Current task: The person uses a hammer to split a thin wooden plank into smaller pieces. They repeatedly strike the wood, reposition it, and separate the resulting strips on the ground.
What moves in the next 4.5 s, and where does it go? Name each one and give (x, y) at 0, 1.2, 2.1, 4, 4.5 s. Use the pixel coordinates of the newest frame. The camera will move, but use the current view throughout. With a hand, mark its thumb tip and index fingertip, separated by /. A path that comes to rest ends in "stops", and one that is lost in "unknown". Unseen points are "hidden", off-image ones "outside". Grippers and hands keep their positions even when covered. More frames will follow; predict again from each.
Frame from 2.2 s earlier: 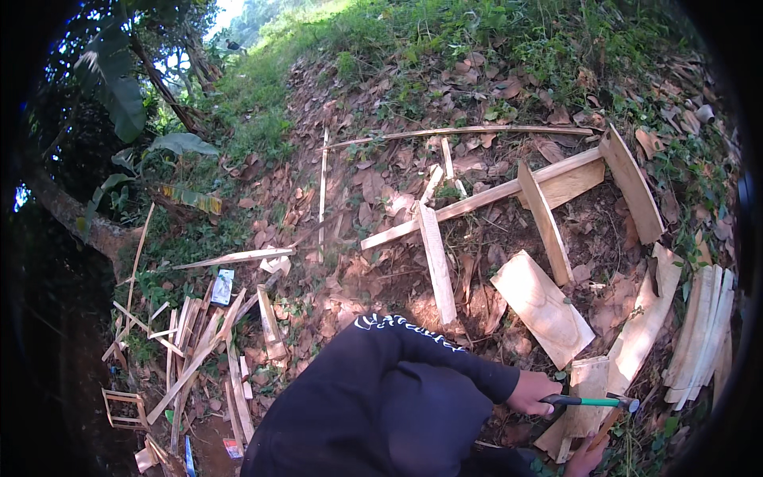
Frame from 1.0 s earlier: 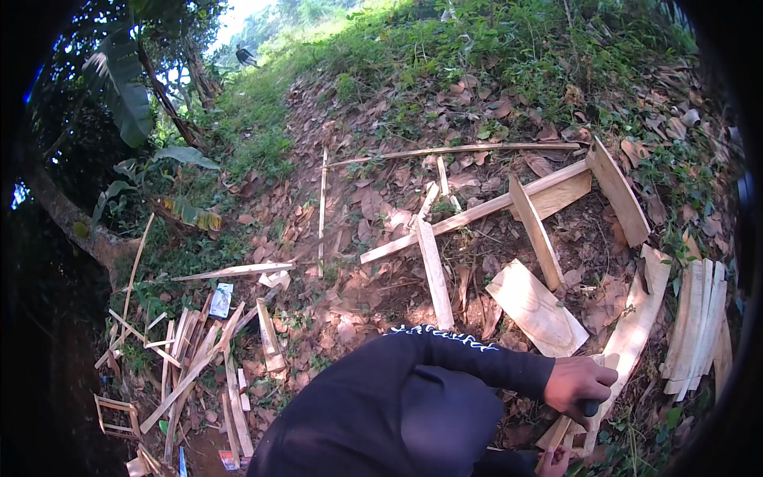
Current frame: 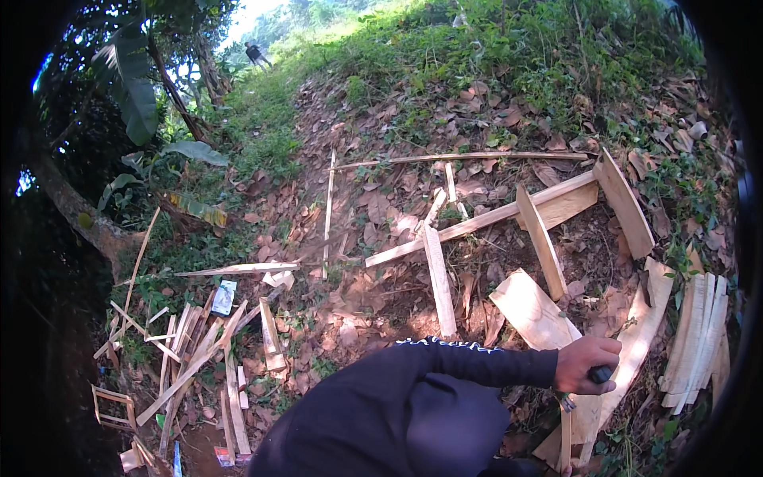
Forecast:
green and black claw hammer: (589, 383) (565, 370) (554, 363) (561, 372) (571, 361)
long thin wooden strip: (565, 456) (562, 456) (563, 435) (567, 452) (553, 448)
left hand: (608, 388)/(602, 373) (567, 334)/(567, 342) (559, 297)/(556, 310) (576, 355)/(566, 360) (588, 309)/(575, 321)
right hand: (571, 467)/outside (573, 469)/(574, 476) (575, 466)/(576, 472) (558, 458)/(549, 469) (545, 460)/(522, 468)

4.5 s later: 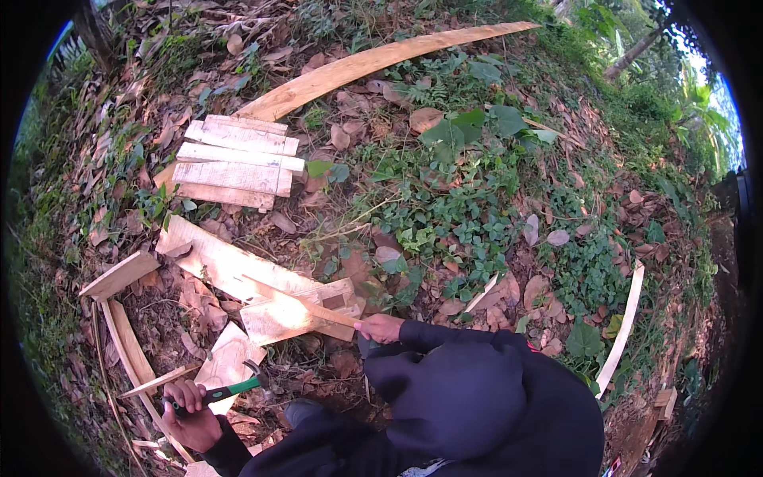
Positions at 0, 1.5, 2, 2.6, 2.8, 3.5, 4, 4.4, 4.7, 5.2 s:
green and black claw hammer: (215, 395) (187, 308) (195, 347) (215, 350) (207, 350) (233, 370) (248, 378) (258, 382) stops
long thin wooden strip: (340, 318) (342, 324) (344, 323) (342, 321) (342, 321) (336, 333) (340, 337) (342, 340) (341, 339) (337, 336)
left hand: (163, 400)/(179, 406) (112, 277)/(133, 278) (209, 359)/(201, 340) (266, 384)/(239, 366) (222, 375)/(215, 365) (228, 381)/(239, 401) (247, 389)/(251, 405) (255, 389)/(263, 405) (256, 389)/(264, 405) (261, 390)/(270, 406)
right hand: (353, 322)/(370, 337) (355, 327)/(376, 341) (356, 328)/(377, 341) (356, 329)/(375, 337) (354, 330)/(367, 333) (346, 342)/(357, 348) (352, 346)/(368, 351) (351, 349)/(359, 350) (349, 349)/(359, 349) (352, 347)/(351, 337)

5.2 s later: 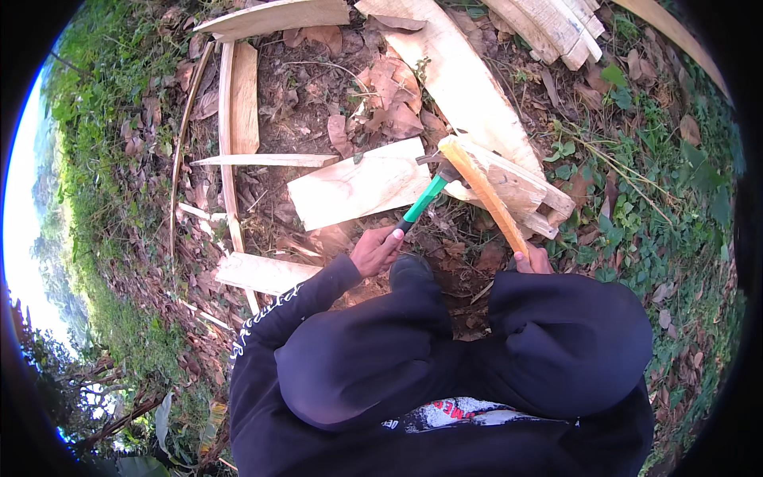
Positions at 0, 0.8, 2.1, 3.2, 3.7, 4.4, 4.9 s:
green and black claw hammer: (408, 219) (405, 200) (417, 186) (425, 237) (400, 247) (381, 243) (379, 240)
long thin wooden strip: (511, 231) (522, 221) (541, 207) (546, 257) (543, 273) (524, 267) (505, 256)
left hand: (400, 230)/(394, 251) (381, 238)/(376, 221) (414, 207)/(390, 206) (397, 263)/(399, 267) (376, 269)/(396, 275) (359, 266)/(374, 265) (366, 263)/(375, 260)
right hand: (518, 255)/(520, 243) (519, 250)/(531, 240) (534, 225)/(538, 212) (548, 283)/(539, 290) (532, 287)/(541, 294) (514, 263)/(514, 272) (493, 259)/(497, 258)

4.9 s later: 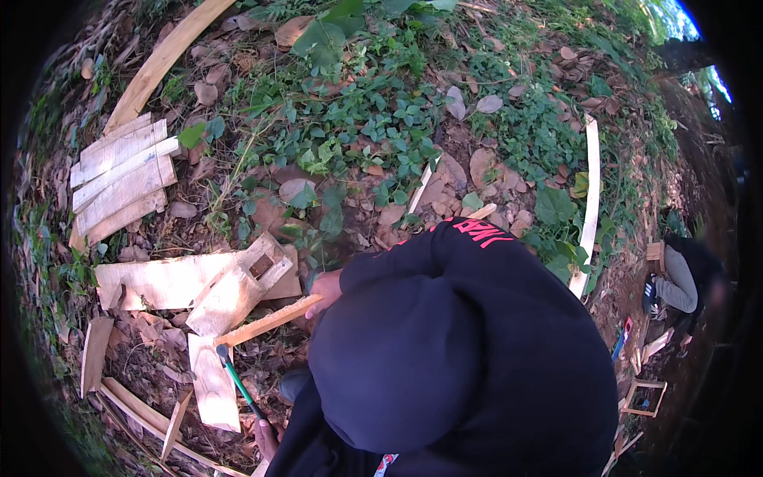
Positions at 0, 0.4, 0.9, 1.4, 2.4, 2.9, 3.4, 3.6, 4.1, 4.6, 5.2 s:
green and black claw hammer: (248, 399) (205, 386) (161, 339) (182, 341) (141, 398) (144, 371) (142, 372) (141, 389) (167, 399) (162, 392) (171, 392)
long thin wooden strip: (320, 301) (333, 284) (327, 289) (325, 294) (292, 292) (291, 289) stops
left hand: (257, 419)/(266, 409) (208, 384)/(215, 369) (129, 402)/(120, 367) (140, 389)/(152, 371) outside/(151, 462) (142, 437)/(141, 412) (128, 431)/(113, 417) (129, 427)/(104, 422) (120, 426)/(111, 419) (116, 376)/(105, 375) (150, 428)/(138, 419)
right hand: (310, 317)/(324, 304) (303, 311)/(306, 294) (299, 308)/(305, 296) (315, 313)/(314, 306) (294, 300)/(301, 286) (299, 292)/(301, 280) (300, 292)/(301, 280) (300, 292)/(302, 280) (301, 291)/(302, 278) stops

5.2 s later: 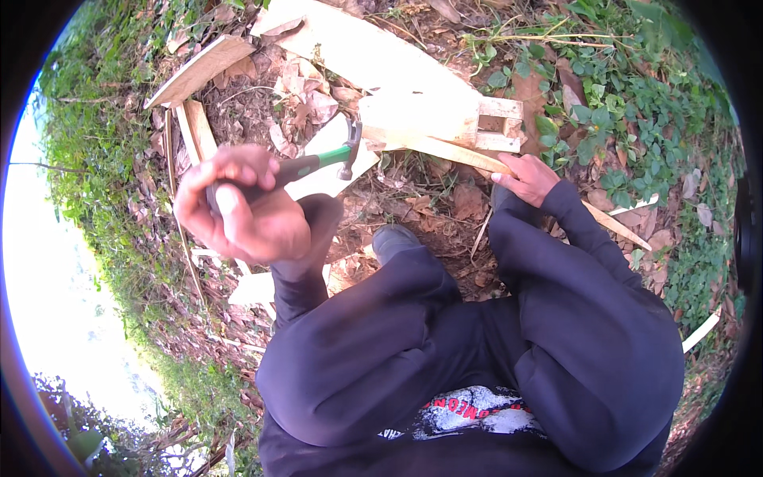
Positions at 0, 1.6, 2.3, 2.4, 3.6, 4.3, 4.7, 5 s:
green and black claw hammer: (310, 163) (362, 214) (318, 154) (315, 153) (312, 20) (301, 167) (320, 185) (332, 206)
long thin wooden strip: (501, 167) (477, 169) (560, 158) stops
left hand: (221, 191)/(210, 168) (364, 244)/(353, 229) (325, 162)/(314, 149) (318, 162)/(310, 150) outside/(324, 2) (242, 245)/(262, 233) (292, 249)/(296, 246) (331, 252)/(315, 255)
right hand: (497, 176)/(507, 170) (500, 180)/(512, 168) (485, 119)/(500, 94) (480, 114)/(496, 87) (400, 94)/(411, 91) (392, 96)/(406, 91) (394, 108)/(408, 99) (388, 107)/(406, 97)

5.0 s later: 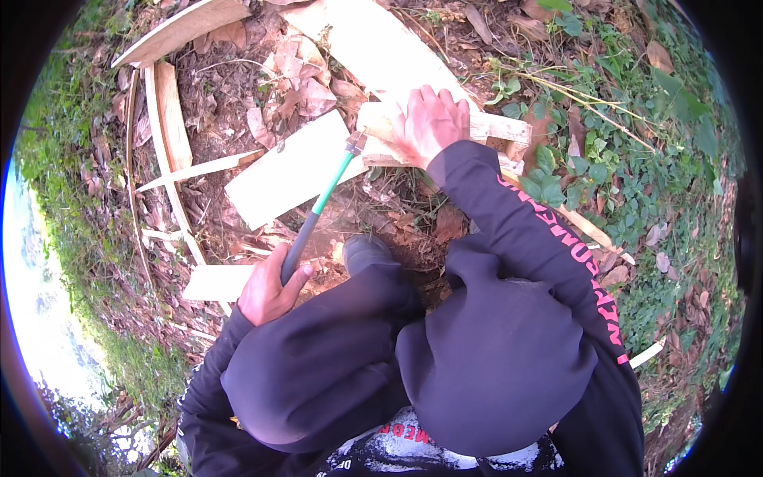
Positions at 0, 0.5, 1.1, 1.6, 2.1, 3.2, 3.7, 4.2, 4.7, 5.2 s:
green and black claw hammer: (316, 213) (340, 204) (359, 185) (345, 223) (371, 251) (350, 235) (354, 274) (342, 266) (337, 252) (348, 231)
long thin wooden strip: (570, 216) (570, 216) (512, 189) (459, 170) (498, 127) (484, 179) (475, 219) (447, 194) (437, 193) (462, 201)
small wooden box frame: (444, 137) (450, 127) (436, 117) (445, 132) stops
left hand: (311, 266)/(292, 265) (344, 243)/(331, 249) (365, 226)/(353, 216) (351, 272)/(346, 259) (365, 294)/(382, 288) (349, 280)/(360, 280) (342, 325)/(345, 331) (325, 313)/(342, 336) (322, 295)/(342, 320) (331, 262)/(314, 258)
right hand: (395, 113)/(414, 106) (405, 101)/(426, 99) (406, 90)/(420, 85) (471, 152)/(466, 117) (512, 122)/(522, 136) (473, 114)/(479, 145) (472, 185)/(479, 214) (449, 188)/(461, 199) (430, 187)/(448, 176) (465, 193)/(469, 207)

